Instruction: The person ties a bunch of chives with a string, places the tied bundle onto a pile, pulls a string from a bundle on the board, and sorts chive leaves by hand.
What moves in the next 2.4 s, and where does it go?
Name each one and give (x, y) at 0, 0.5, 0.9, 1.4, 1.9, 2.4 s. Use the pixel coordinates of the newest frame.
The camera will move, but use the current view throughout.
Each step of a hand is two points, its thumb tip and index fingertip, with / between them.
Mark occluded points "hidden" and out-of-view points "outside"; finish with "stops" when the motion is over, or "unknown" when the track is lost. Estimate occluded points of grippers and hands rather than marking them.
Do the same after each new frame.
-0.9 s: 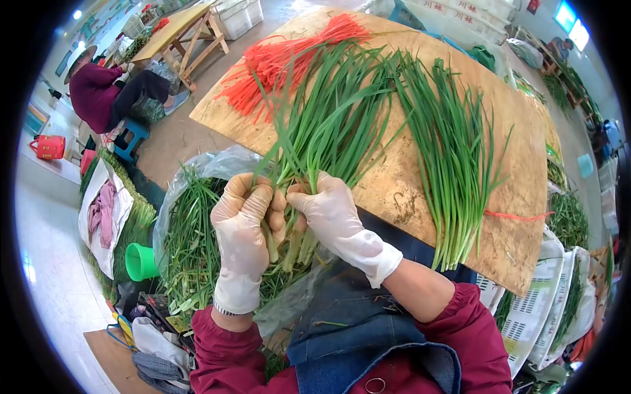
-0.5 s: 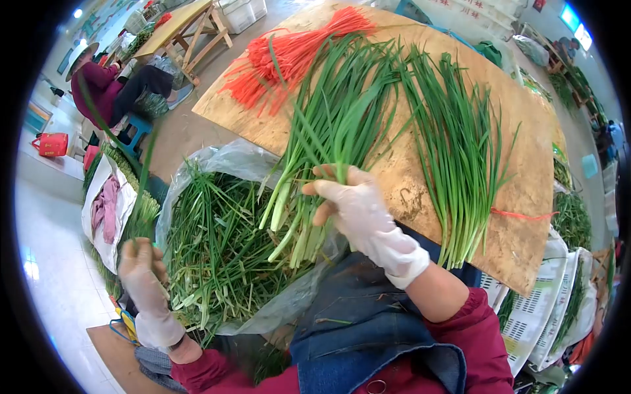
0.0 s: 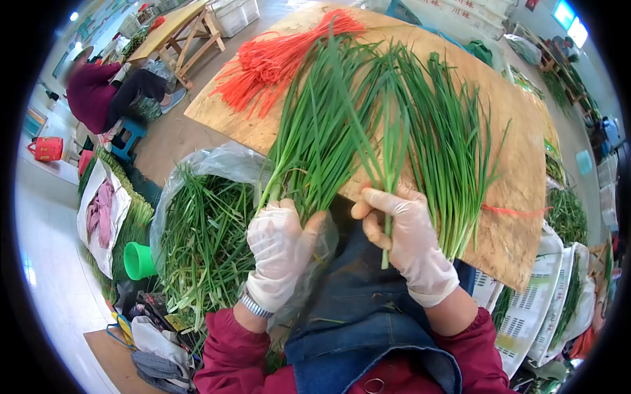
small handful of green chives: (391, 163) (375, 162) (369, 163) (380, 165) (380, 170) (392, 168)
single chive leaf: hidden hidden (313, 192) (210, 234) hidden hidden
left hand: (314, 214)/(291, 216) (302, 201)/(301, 206) (314, 212)/(320, 208) (173, 276)/(180, 273) (348, 232)/(352, 240) (168, 284)/(181, 295)
right hand: (371, 191)/(364, 188) (340, 206)/(344, 209) (337, 199)/(348, 199) (367, 189)/(358, 177) (370, 205)/(353, 189) (378, 197)/(366, 182)

